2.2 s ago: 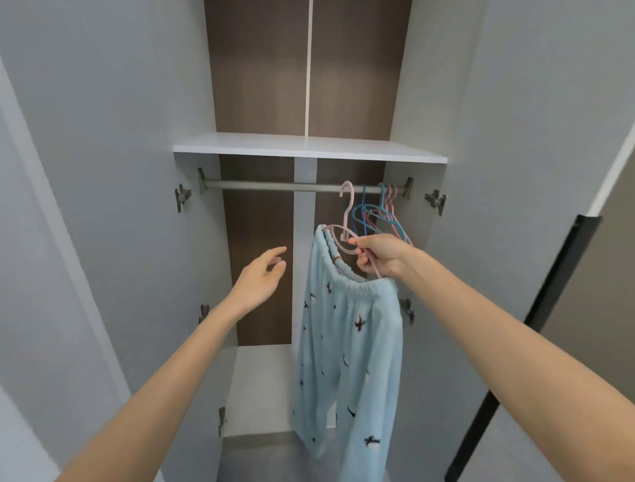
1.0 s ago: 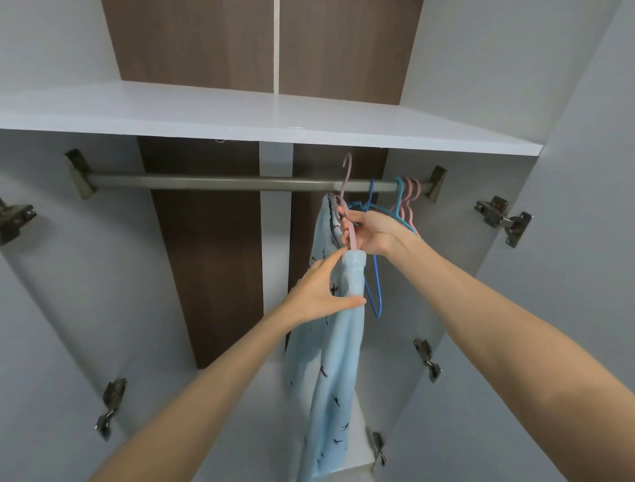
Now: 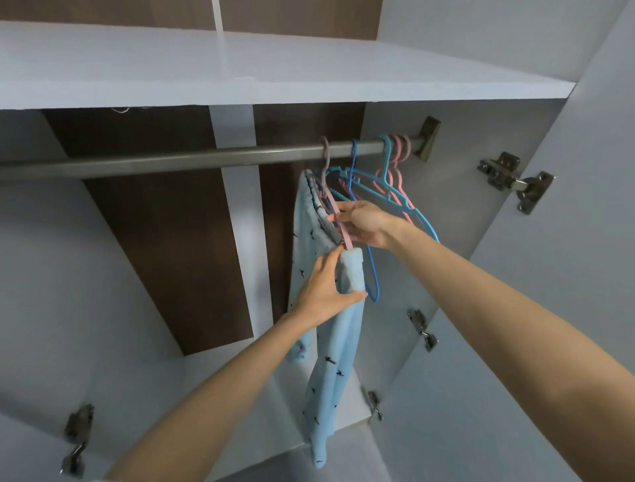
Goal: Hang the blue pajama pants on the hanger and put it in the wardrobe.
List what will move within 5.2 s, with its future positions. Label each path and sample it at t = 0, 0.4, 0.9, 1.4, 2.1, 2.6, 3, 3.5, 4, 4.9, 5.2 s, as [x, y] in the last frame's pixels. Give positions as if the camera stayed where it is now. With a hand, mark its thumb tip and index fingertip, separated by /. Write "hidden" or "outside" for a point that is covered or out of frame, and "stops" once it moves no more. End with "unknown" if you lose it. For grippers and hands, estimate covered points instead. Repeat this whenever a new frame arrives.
light blue pajama pants: [332, 323] [322, 296] [327, 302] [317, 289] [317, 288] [323, 299] [326, 323] [327, 317] [326, 322] [317, 349] [317, 349]
dark blue wire hanger: [353, 191] [353, 191] [353, 191] [353, 191] [353, 191] [353, 191] [353, 191] [360, 205] [380, 196] [461, 278] outside
left hand: [366, 293]/[344, 242] [347, 329]/[311, 293] [340, 343]/[334, 348] [299, 303]/[305, 296] [316, 324]/[314, 322] [323, 327]/[313, 314] [313, 261]/[306, 246] [330, 252]/[323, 232] [339, 258]/[330, 236] [376, 353]/[373, 307] [458, 473]/[447, 399]
right hand: [333, 220]/[323, 214] [341, 260]/[340, 249] [350, 256]/[347, 249] [351, 255]/[349, 251] [338, 263]/[340, 243] [350, 266]/[350, 245] [371, 247]/[381, 230] [368, 249]/[363, 243] [396, 239]/[382, 233] [536, 362]/[494, 346] outside

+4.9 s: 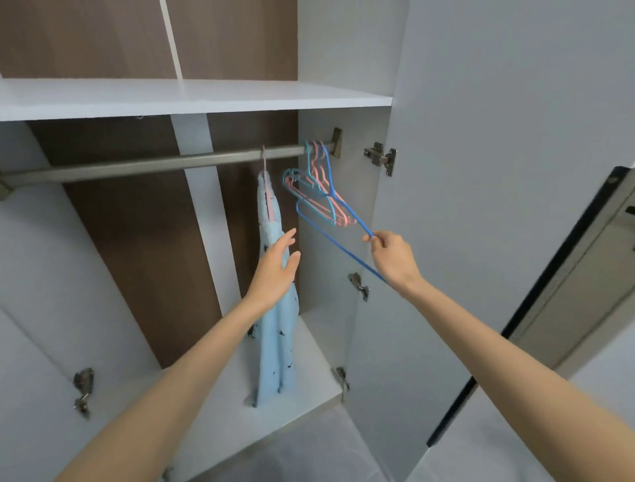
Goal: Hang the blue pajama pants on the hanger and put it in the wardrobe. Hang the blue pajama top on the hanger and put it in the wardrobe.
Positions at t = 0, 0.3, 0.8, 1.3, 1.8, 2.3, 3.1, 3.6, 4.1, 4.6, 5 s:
dark blue wire hanger: [334, 199] [369, 270] [392, 472] outside outside outside outside outside hidden hidden hidden
left hand: [296, 251]/[293, 229] [338, 293]/[332, 260] [359, 464]/[363, 438] outside unknown
right hand: [380, 239]/[364, 240] [436, 300]/[424, 312] outside outside outside outside outside outside unknown

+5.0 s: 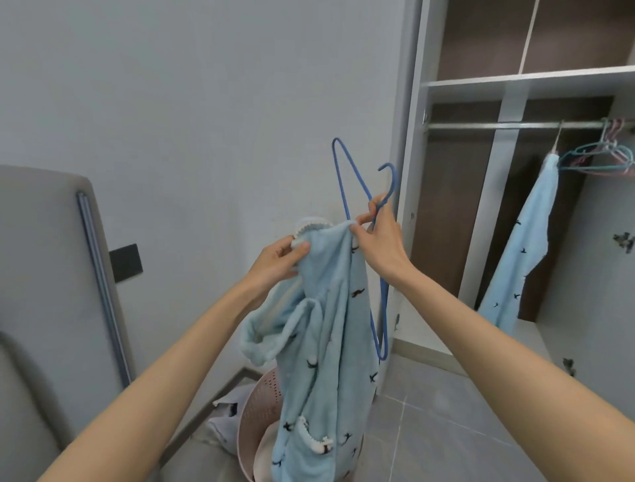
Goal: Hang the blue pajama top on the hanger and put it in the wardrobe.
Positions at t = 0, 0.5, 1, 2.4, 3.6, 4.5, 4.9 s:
dark blue wire hanger: [373, 221] [360, 247] [376, 257] [426, 337] [395, 245] [327, 261] [319, 275]
light blue pajama top: [319, 348] [316, 376] [324, 380] [355, 425] [331, 371] [318, 379] [323, 389]
left hand: [308, 241]/[311, 252] [301, 382]/[258, 345] [294, 388]/[296, 401] [339, 314]/[332, 315] [332, 240]/[329, 249] [273, 267]/[279, 270] [268, 287]/[276, 284]
right hand: [357, 222]/[366, 212] [349, 250]/[353, 239] [363, 260]/[371, 250] [419, 328]/[417, 337] [393, 334]/[395, 338] [439, 351]/[411, 330] [444, 345]/[427, 348]

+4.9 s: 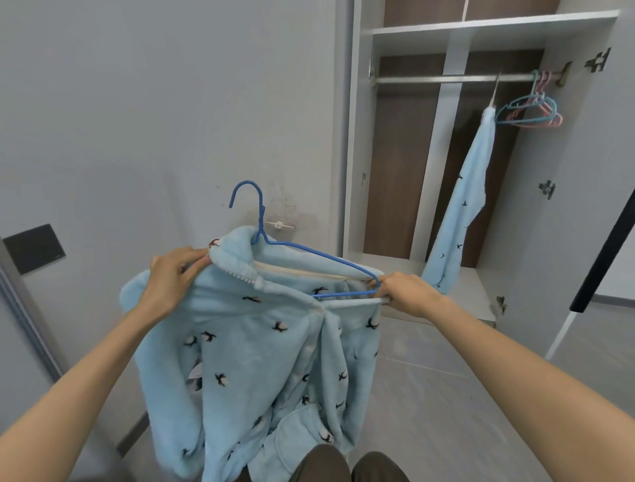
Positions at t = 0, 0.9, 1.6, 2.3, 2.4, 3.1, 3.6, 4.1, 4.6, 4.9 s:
dark blue wire hanger: [263, 241] [287, 153] [462, 176] [596, 180] [596, 181] [600, 199] [576, 193] [562, 201] [551, 208] [546, 211]
light blue pajama top: [273, 353] [294, 293] [435, 310] [553, 319] [556, 323] [541, 348] [543, 356] [517, 348] [501, 353] [494, 352]
left hand: [205, 257]/[216, 253] [242, 185]/[246, 193] [399, 187]/[394, 205] [499, 189]/[510, 187] [502, 189]/[510, 190] [443, 215]/[451, 201] [406, 218]/[417, 216] [393, 236]/[402, 226] [368, 234]/[375, 236] [366, 238]/[370, 240]
right hand: [389, 296]/[375, 300] [357, 166]/[341, 151] [510, 198]/[499, 185] [622, 184]/[626, 205] [624, 186]/[627, 206] [620, 206]/[618, 224] [604, 196]/[592, 213] [586, 201]/[574, 218] [579, 209]/[572, 226] [572, 213]/[562, 230]

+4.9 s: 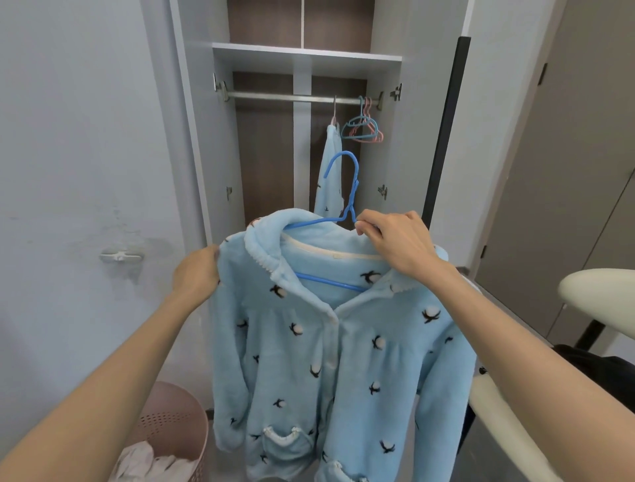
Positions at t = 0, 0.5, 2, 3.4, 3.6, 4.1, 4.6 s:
dark blue wire hanger: [350, 217] [324, 224] [345, 100] [314, 98] [307, 98] [309, 108] [306, 122]
light blue pajama top: [332, 348] [338, 350] [342, 244] [322, 208] [315, 203] [302, 205] [309, 210]
left hand: [209, 260]/[214, 262] [290, 231]/[306, 222] [329, 78]/[330, 87] [286, 86]/[286, 83] [283, 86]/[283, 83] [304, 101]/[301, 103] [308, 120]/[303, 117]
right hand: [366, 217]/[364, 231] [336, 220]/[336, 232] [392, 90]/[392, 78] [316, 89]/[313, 93] [304, 90]/[303, 93] [305, 100]/[303, 105] [304, 115]/[303, 120]

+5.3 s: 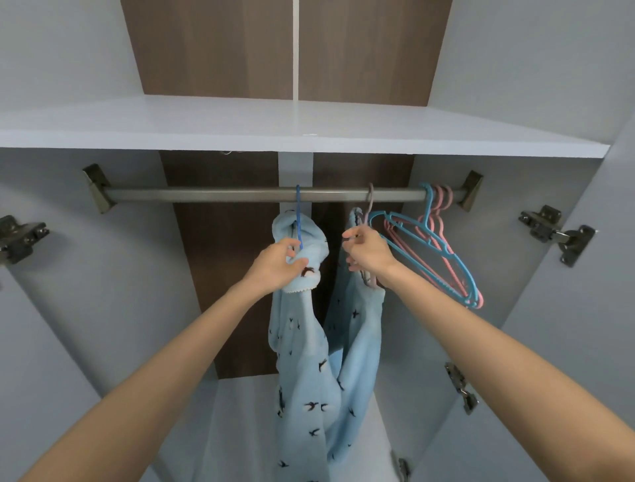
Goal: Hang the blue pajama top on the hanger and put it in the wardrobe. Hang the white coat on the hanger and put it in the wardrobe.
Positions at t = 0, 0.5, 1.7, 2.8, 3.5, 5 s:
light blue plastic hanger: [427, 241] [422, 241] [429, 233] outside hidden outside
left hand: [306, 257]/[299, 240] [372, 248]/[369, 225] [373, 252]/[369, 228] outside/[495, 392] unknown
right hand: [346, 241]/[344, 234] [452, 256]/[454, 241] [448, 239]/[445, 239] outside unknown

